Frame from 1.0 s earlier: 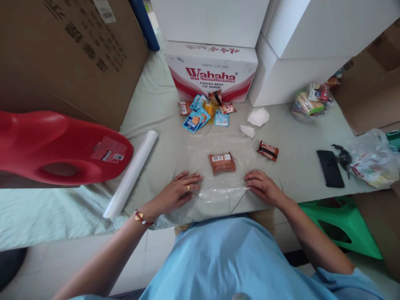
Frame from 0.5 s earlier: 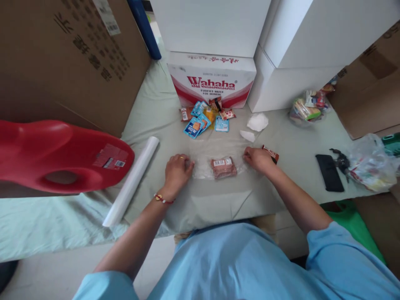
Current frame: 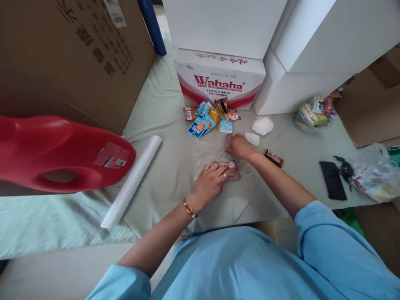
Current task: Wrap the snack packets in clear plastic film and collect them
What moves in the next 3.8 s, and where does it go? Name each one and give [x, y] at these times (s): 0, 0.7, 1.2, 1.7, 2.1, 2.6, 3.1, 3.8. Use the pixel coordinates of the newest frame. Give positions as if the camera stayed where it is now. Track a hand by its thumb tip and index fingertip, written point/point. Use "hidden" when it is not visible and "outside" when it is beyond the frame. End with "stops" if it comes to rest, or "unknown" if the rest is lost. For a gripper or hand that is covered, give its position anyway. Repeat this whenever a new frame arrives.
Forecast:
reddish-brown snack packet with barcode: [230, 170] [224, 173] [223, 172] [226, 171] [223, 170] [217, 169] [224, 168] [289, 128]
clear plastic film sheet: [219, 160] [218, 173] [222, 171] [235, 168] [230, 170] [218, 169] [224, 168] [289, 128]
left hand: [221, 176]/[230, 171] [199, 172]/[203, 165] [209, 174]/[201, 166] [231, 176]/[236, 172] [229, 183]/[233, 174] [223, 193]/[226, 189] [208, 182]/[210, 180] [237, 175]/[236, 172]
right hand: [227, 148]/[225, 140] [229, 177]/[219, 178] [232, 182]/[219, 181] unknown

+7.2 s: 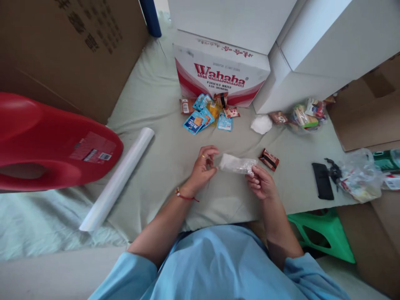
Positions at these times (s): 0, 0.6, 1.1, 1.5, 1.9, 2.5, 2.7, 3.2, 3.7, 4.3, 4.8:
clear plastic film sheet: [236, 164] [242, 165] [237, 163] [238, 163] [231, 160] [236, 162] [235, 161] [230, 166] [222, 167] [234, 187] [227, 178]
left hand: [223, 166]/[220, 154] [236, 179]/[234, 178] [223, 165]/[220, 167] [226, 168]/[223, 164] [227, 172]/[225, 168] [206, 150]/[205, 156] [202, 147]/[204, 153] [209, 151]/[206, 156] [199, 149]/[198, 154] [218, 168]/[217, 158] [216, 171]/[214, 156]
right hand: [251, 168]/[253, 169] [246, 159]/[250, 170] [241, 164]/[242, 163] [250, 162]/[251, 163] [231, 172]/[236, 157] [266, 177]/[269, 180] [266, 176]/[265, 179] [251, 163]/[247, 156] [241, 178]/[234, 177] [216, 218]/[209, 213] [223, 117]/[221, 121]

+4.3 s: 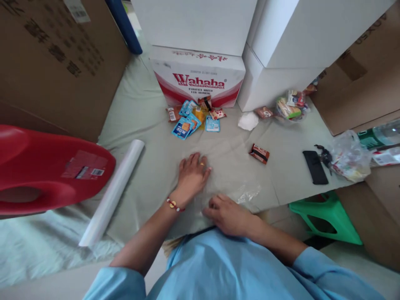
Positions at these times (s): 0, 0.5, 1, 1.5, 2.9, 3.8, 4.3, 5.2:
yellow snack packet: [200, 114] [200, 114] [207, 140] [215, 168] [217, 168] [217, 168] [214, 172] [212, 175]
clear plastic film sheet: [226, 185] [219, 177] [220, 179] [220, 179] [218, 177] [212, 163] [213, 163] [212, 174]
left hand: [210, 169]/[208, 159] [208, 172]/[205, 158] [208, 171]/[206, 158] [203, 169]/[203, 156] [188, 192]/[201, 182] [183, 166]/[177, 161] [196, 178]/[206, 173] [199, 179]/[203, 176]
right hand: [213, 217]/[206, 214] [209, 119]/[209, 124] unknown

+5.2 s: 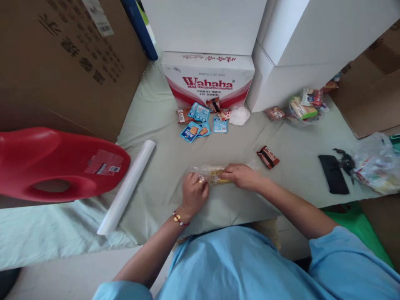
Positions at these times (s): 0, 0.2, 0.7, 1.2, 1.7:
clear plastic film sheet: [218, 175] [216, 176] [232, 170] [230, 171] [217, 172]
left hand: [205, 179]/[209, 177] [185, 167]/[186, 162] [225, 176]/[226, 174] [225, 185]/[230, 176] [208, 193]/[216, 193]
right hand: [228, 178]/[219, 179] [228, 180]/[218, 180] [229, 182]/[224, 182] [244, 168]/[244, 168] [209, 181]/[217, 171]

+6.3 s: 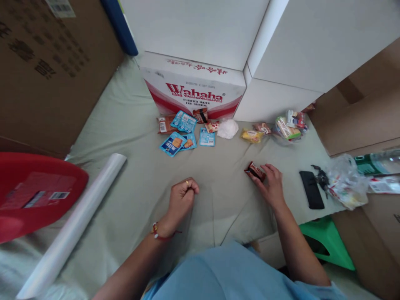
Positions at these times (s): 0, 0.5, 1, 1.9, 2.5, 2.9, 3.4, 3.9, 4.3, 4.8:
clear plastic film sheet: [227, 128] [227, 128] [227, 129] [206, 178] [206, 198] [215, 196] [234, 193] [218, 193] [217, 190] [211, 182]
dark brown snack packet: [255, 172] [248, 180] stops
left hand: [191, 193]/[195, 196] [197, 188]/[203, 190] [199, 185]/[204, 188] [192, 171]/[193, 174] [196, 178]/[196, 181] [210, 187]/[208, 180] [198, 177]/[198, 180] [202, 187]/[199, 185] [193, 176]/[185, 178] [186, 175]/[177, 166]
right hand: [257, 175]/[260, 166] [247, 155]/[244, 153] [227, 136]/[226, 135] [228, 177]/[232, 177] [218, 186]/[218, 187] [223, 186]/[223, 188] [248, 182]/[247, 182] [236, 187]/[234, 189] [248, 184]/[249, 185] [235, 199]/[240, 187]

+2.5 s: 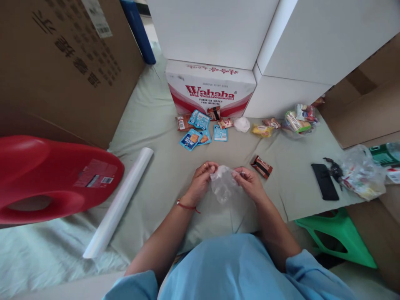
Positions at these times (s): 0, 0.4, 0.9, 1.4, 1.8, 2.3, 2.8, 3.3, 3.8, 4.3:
clear plastic film sheet: [224, 183] [232, 182] [249, 179] [235, 178] [233, 178] [228, 170] [221, 165] [219, 157] [227, 170] [218, 173]
left hand: [215, 166]/[214, 170] [227, 175]/[223, 170] [216, 165]/[215, 169] [221, 173]/[217, 173] [212, 165]/[203, 168] [205, 165]/[196, 157] [205, 165]/[196, 157] [202, 160]/[196, 150] [213, 168]/[209, 161] [200, 167]/[193, 164]
right hand: [234, 173]/[233, 176] [240, 172]/[239, 176] [262, 169]/[260, 171] [251, 173]/[249, 176] [261, 173]/[261, 175] [250, 185]/[254, 174] [243, 167]/[240, 157] [224, 167]/[227, 171] [237, 184]/[238, 186] [244, 173]/[247, 175]

